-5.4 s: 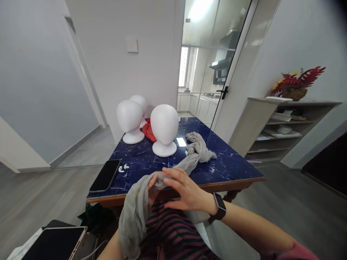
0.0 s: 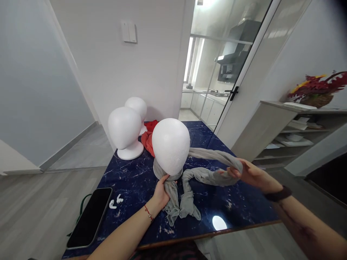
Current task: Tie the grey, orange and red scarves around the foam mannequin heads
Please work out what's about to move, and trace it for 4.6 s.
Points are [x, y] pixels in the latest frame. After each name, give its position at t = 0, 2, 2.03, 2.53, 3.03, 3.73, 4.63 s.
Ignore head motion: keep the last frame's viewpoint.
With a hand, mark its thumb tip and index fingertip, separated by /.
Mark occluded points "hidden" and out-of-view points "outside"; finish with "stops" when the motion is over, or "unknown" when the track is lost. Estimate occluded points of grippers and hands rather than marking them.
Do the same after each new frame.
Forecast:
grey scarf: [203, 170] [184, 215] [186, 216] [154, 160] [173, 182] [175, 197] [164, 192]
left hand: [170, 175]/[171, 174] [166, 173]/[172, 172] [166, 174]/[172, 171] [167, 173]/[173, 172] [167, 172]/[172, 171] [172, 183]/[173, 180] [161, 192]/[169, 189]

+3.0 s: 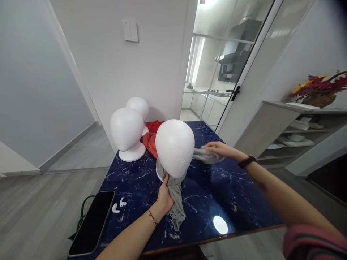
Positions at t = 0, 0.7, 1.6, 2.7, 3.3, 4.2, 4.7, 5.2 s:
grey scarf: [178, 185] [178, 198] [166, 192] [166, 187] [172, 188] [171, 187] [170, 185] [167, 177]
left hand: [171, 174]/[176, 174] [177, 186]/[177, 182] [166, 195]/[174, 192] [150, 188]/[147, 186] [164, 195]/[173, 191] [167, 185]/[157, 180] [165, 192]/[158, 185] [143, 189]/[143, 192]
right hand: [207, 151]/[206, 152] [179, 194]/[178, 199] [171, 186]/[170, 191] [174, 203]/[171, 184] [172, 196]/[170, 186] [173, 197]/[173, 187] [179, 194]/[176, 190] [188, 175]/[193, 172]

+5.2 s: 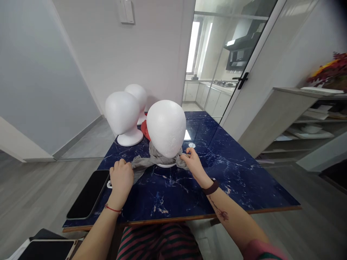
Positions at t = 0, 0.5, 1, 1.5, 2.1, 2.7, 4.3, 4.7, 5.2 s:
white foam mannequin head: [166, 130] [166, 130] [166, 130] [166, 130] [159, 136] [179, 132] [203, 99] stops
grey scarf: [162, 161] [164, 171] [164, 175] [162, 178] [163, 180] [172, 173] [197, 120] stops
left hand: [136, 170]/[135, 172] [160, 172]/[163, 174] [160, 178]/[159, 171] [145, 151]/[146, 145] [154, 155]/[156, 151] [159, 161]/[160, 150] [166, 168]/[168, 161] [162, 161]/[167, 156] [156, 158]/[160, 156]
right hand: [180, 157]/[186, 154] [165, 189]/[167, 187] [180, 173]/[174, 172] [185, 153]/[180, 151] [180, 152]/[178, 148] [190, 146]/[185, 148] [203, 129]/[202, 130] [167, 165]/[165, 167] [158, 161]/[155, 162]

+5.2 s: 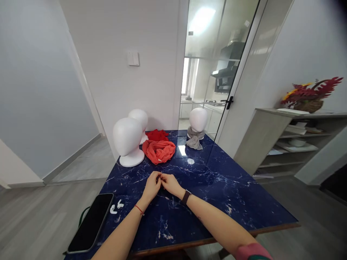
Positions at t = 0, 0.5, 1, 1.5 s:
left hand: [159, 179]/[163, 177] [159, 176]/[158, 178] [157, 177]/[158, 181] [154, 174]/[153, 173]

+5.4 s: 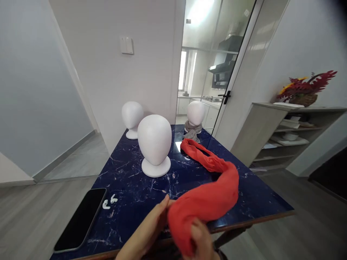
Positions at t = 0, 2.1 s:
orange scarf: [211, 194] [177, 138]
left hand: [165, 196]/[178, 207] [129, 140]/[128, 138]
right hand: [183, 244]/[177, 226] [174, 125]/[172, 123]

